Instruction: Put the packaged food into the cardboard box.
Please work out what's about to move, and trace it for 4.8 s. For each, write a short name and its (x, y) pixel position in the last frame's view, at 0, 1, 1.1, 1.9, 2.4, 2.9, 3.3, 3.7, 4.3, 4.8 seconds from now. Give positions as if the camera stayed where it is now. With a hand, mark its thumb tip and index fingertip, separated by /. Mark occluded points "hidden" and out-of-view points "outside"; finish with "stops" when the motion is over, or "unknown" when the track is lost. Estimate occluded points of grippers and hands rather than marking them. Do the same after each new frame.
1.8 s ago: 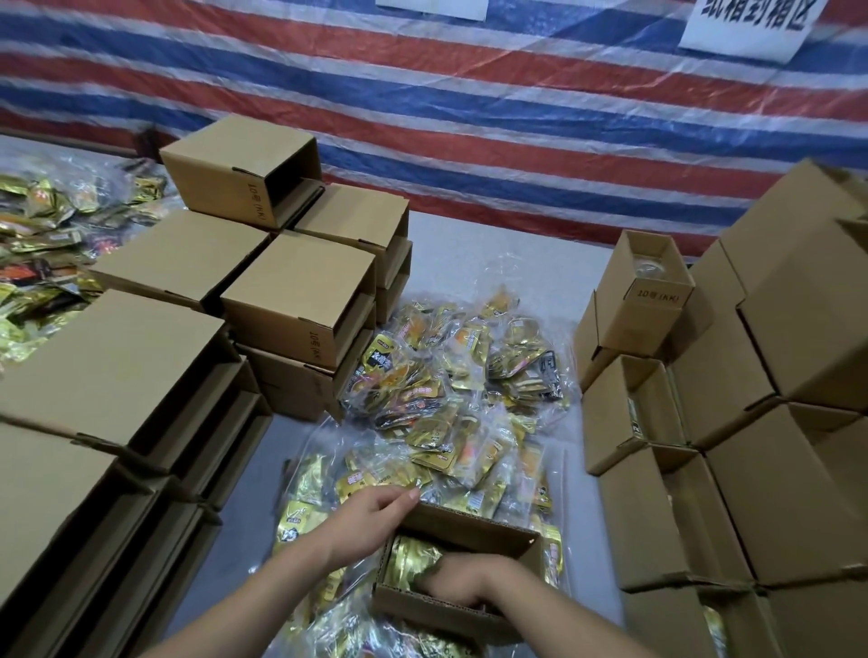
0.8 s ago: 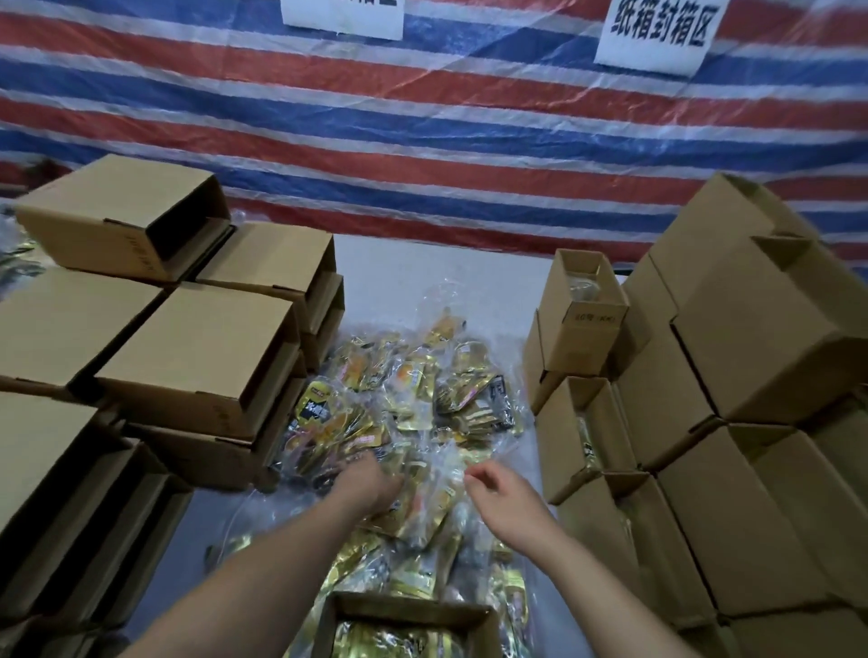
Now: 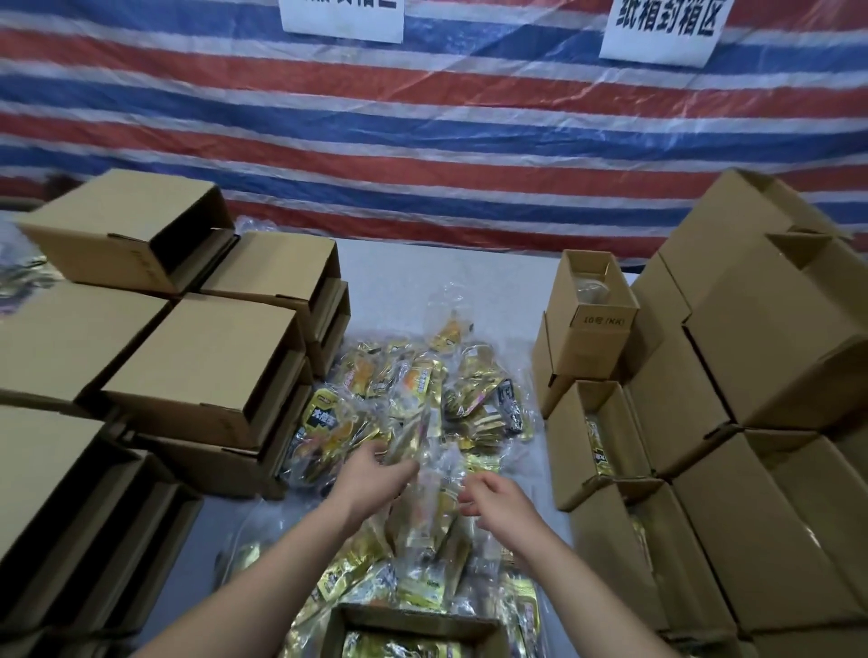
small open cardboard box: (414, 638) (414, 638) (414, 638) (414, 638) outside outside outside outside outside (534, 463)
clear bag of gold snack packets: (404, 445) (491, 458) (504, 461) (477, 589) outside outside outside outside outside (555, 479)
left hand: (416, 461)/(393, 447) (468, 433)/(461, 476) (475, 435)/(459, 457) (378, 589)/(383, 552) (357, 606)/(366, 614) (364, 610)/(372, 622) (363, 612)/(369, 630) (365, 617)/(367, 633) (364, 612)/(373, 624) (515, 455)/(481, 435)
right hand: (465, 477)/(455, 484) (538, 404)/(459, 416) (534, 406)/(461, 421) (475, 615)/(447, 552) outside outside outside outside (431, 622)/(432, 606) (584, 444)/(598, 457)

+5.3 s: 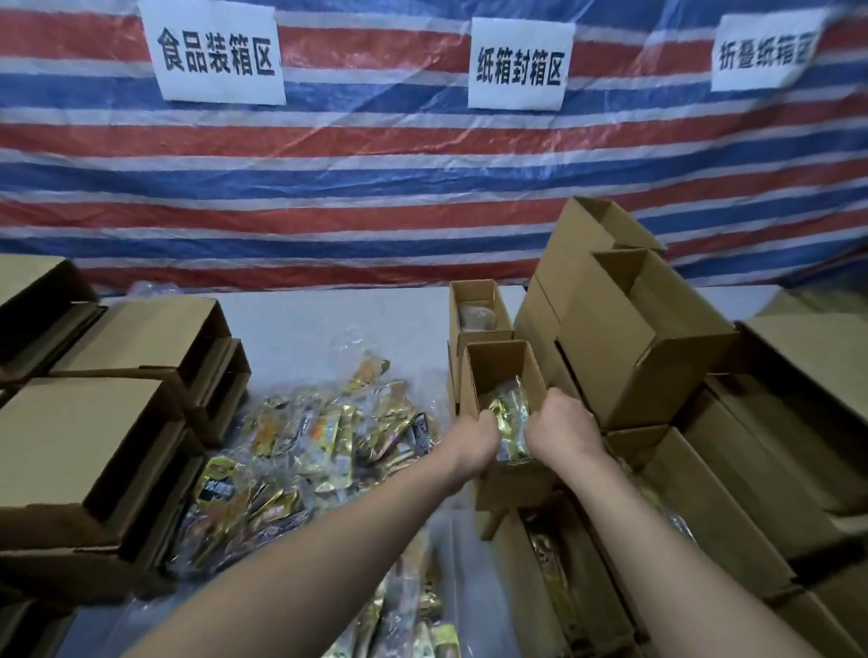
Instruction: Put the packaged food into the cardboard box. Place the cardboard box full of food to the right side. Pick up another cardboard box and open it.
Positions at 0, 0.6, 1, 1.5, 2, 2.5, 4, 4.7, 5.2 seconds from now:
small open cardboard box: (505, 421) (521, 413) (517, 416) (521, 413) (513, 423) stops
small open cardboard box: (30, 309) (30, 309) (30, 309) (30, 309) (30, 309) (11, 317) (343, 641) outside outside
clear bag of gold snack packets: (509, 418) (525, 404) stops
left hand: (482, 413)/(495, 444) (502, 399)/(517, 423) (512, 386)/(503, 411) (379, 426)/(376, 421) (135, 474)/(133, 469) (6, 322)/outside (223, 604)/(249, 597) outside outside
right hand: (537, 414)/(544, 409) (550, 404)/(553, 396) (537, 389)/(550, 381) (458, 384)/(465, 377) (281, 468)/(286, 468) (185, 398)/(201, 375) (356, 592)/(359, 597) outside outside/(304, 649)

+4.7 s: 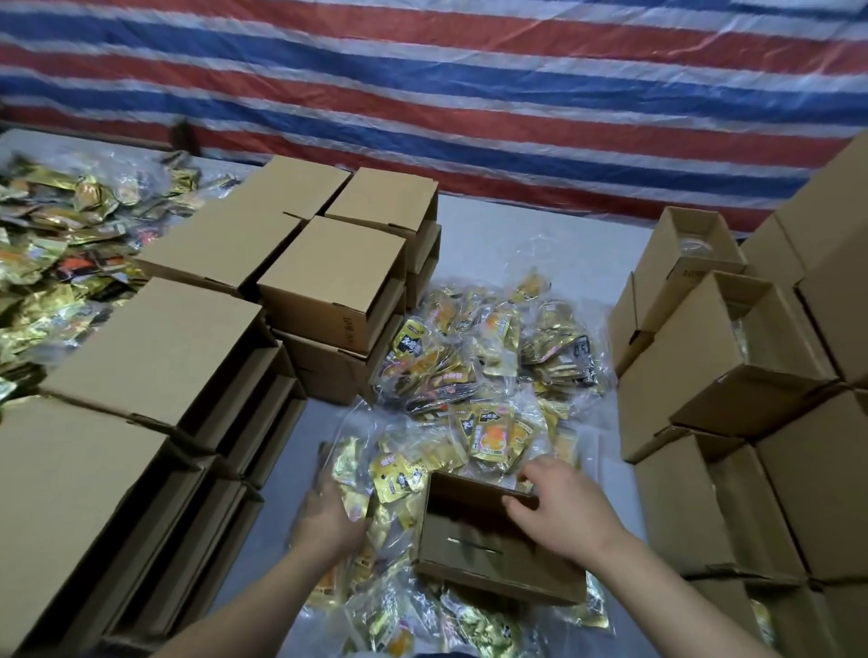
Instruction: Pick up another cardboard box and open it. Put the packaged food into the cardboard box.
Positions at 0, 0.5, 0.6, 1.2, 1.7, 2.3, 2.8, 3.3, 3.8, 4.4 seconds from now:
small open cardboard box: (502, 539) (500, 544) (499, 545) (509, 552) (509, 552) (490, 563) (504, 548) (504, 551) (510, 549) (509, 545)
clear bag of gold and orange snack packets: (334, 549) (339, 516) (337, 500) (513, 382) (569, 413) (475, 524) (463, 542) (466, 549) (491, 554) (491, 554)
left hand: (369, 518)/(321, 466) (351, 519)/(307, 471) (350, 494)/(313, 448) (545, 333)/(506, 305) (537, 333)/(522, 334) (451, 472)/(459, 477) (456, 472)/(465, 489) (459, 475)/(467, 492) (461, 471)/(468, 484) (370, 436)/(351, 424)
right hand: (503, 494)/(518, 484) (481, 507)/(499, 472) (484, 486)/(491, 456) (525, 330)/(475, 336) (551, 391)/(520, 379) (491, 562)/(489, 523) (457, 574)/(466, 530) (470, 548)/(480, 559) (500, 461)/(512, 481) (501, 458)/(513, 480)

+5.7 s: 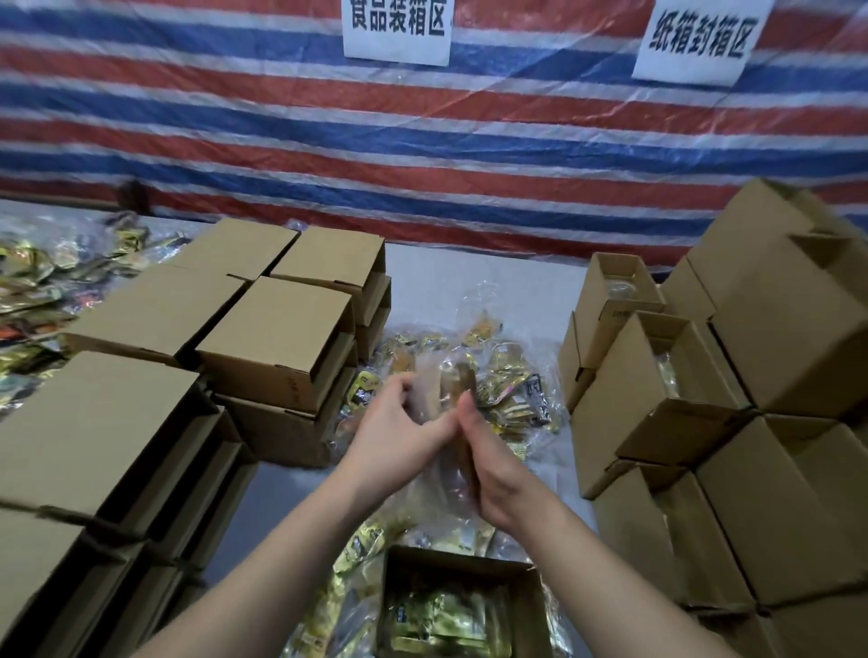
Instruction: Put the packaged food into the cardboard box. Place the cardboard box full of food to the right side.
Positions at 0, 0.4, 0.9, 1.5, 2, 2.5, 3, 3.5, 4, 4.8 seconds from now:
small open cardboard box: (461, 608) (461, 608) (462, 622) (462, 611) (461, 610) (461, 609) (584, 499) (698, 505) (711, 500) (710, 505)
clear bag of gold snack packets: (448, 427) (526, 450) (447, 594) (434, 613) (432, 613) (449, 616) (598, 499) (731, 513) (747, 484) (749, 485)
left hand: (471, 405)/(438, 384) (485, 363)/(503, 394) (416, 538)/(420, 537) (416, 536)/(421, 551) (416, 537)/(419, 549) (416, 530)/(417, 552) (576, 461)/(532, 441) (703, 492)/(710, 508) (754, 498)/(762, 513) (740, 453)/(704, 473)
right hand: (447, 399)/(414, 395) (496, 427)/(479, 424) (448, 611)/(415, 563) (428, 630)/(425, 586) (423, 606)/(441, 629) (468, 560)/(456, 558) (618, 472)/(621, 481) (774, 511)/(774, 493) (762, 479)/(780, 442) (753, 479)/(759, 453)

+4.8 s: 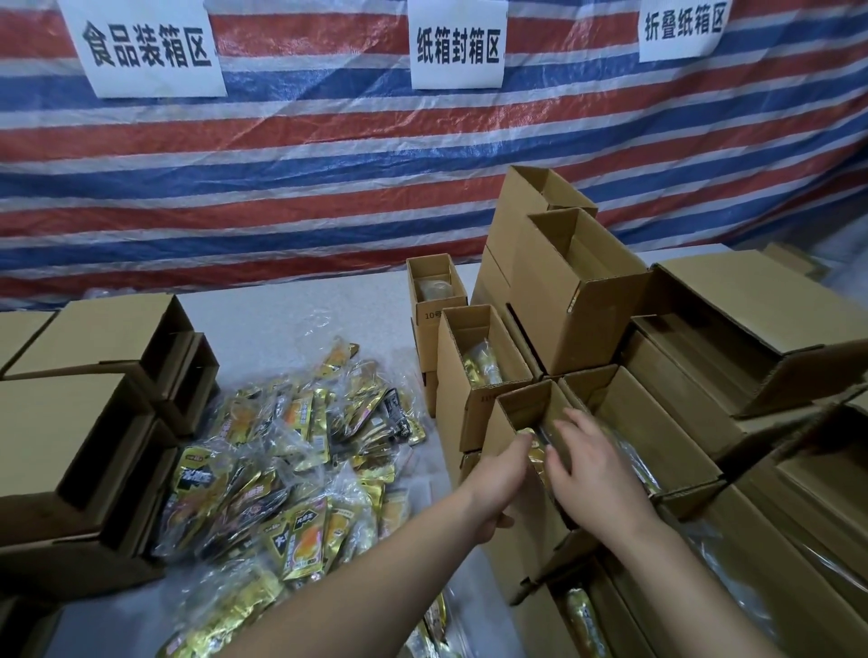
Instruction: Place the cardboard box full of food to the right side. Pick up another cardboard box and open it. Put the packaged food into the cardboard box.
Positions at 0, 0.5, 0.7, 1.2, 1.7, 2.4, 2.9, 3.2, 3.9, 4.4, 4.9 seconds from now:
small open cardboard box: (65, 456) (65, 456) (65, 456) (47, 453) (123, 474) (325, 636) outside outside (278, 609) outside outside
clear bag of gold snack packets: (537, 454) (572, 480) stops
clear bag of gold snack packets: hidden hidden hidden hidden hidden hidden outside outside outside outside (161, 565)
left hand: (527, 426)/(519, 449) (320, 446)/(326, 448) (255, 465)/(264, 476) (92, 467)/(36, 421) (33, 454)/(70, 429) (249, 597)/(262, 589) outside outside outside (41, 635)/(39, 623) (118, 504)/(141, 485)
right hand: (546, 445)/(551, 417) (390, 434)/(390, 417) (329, 443)/(331, 428) (221, 441)/(226, 419) (212, 412)/(220, 372) (321, 573)/(338, 571) (344, 590)/(355, 600) (341, 595)/(350, 601) (339, 565)/(341, 574) (354, 605)/(361, 613) (202, 531)/(256, 431)

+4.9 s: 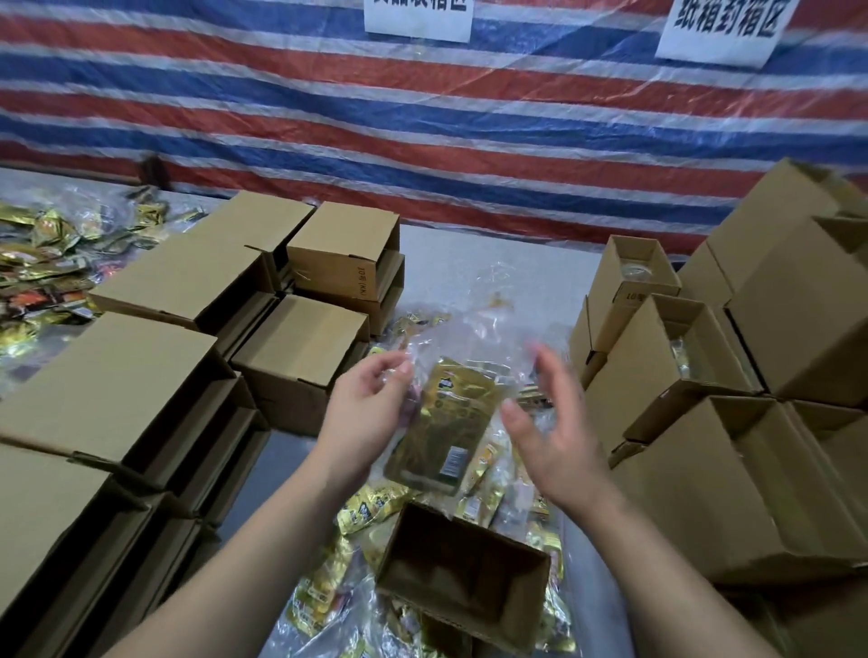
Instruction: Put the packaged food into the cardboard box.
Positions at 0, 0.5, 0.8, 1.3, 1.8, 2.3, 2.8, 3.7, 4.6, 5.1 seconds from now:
small open cardboard box: (464, 575) (464, 575) (464, 575) (464, 575) (470, 562) (476, 565) (482, 566) stops
clear bag of gold snack packets: (450, 418) (487, 435) (514, 426) (512, 479) (435, 554) (451, 565) (449, 571) (475, 573) stops
clear bag of gold and orange snack packets: (458, 452) (458, 452) (458, 452) (458, 452) (458, 452) (458, 452) (458, 452) (466, 449) (504, 408) (587, 394)
left hand: (406, 362)/(417, 355) (463, 351)/(473, 343) (474, 338)/(485, 332) (437, 450)/(435, 458) (423, 492)/(435, 495) (428, 494)/(438, 498) (433, 498)/(440, 508) (475, 482)/(450, 437) (484, 397)/(491, 416) (556, 410)/(550, 379)
right hand: (501, 403)/(521, 343) (492, 406)/(497, 332) (527, 408)/(494, 380) (497, 496)/(489, 477) (418, 577)/(424, 569) (461, 551)/(462, 555) (453, 558)/(460, 575) (540, 457)/(531, 465) (504, 387)/(513, 402) (585, 360)/(546, 373)

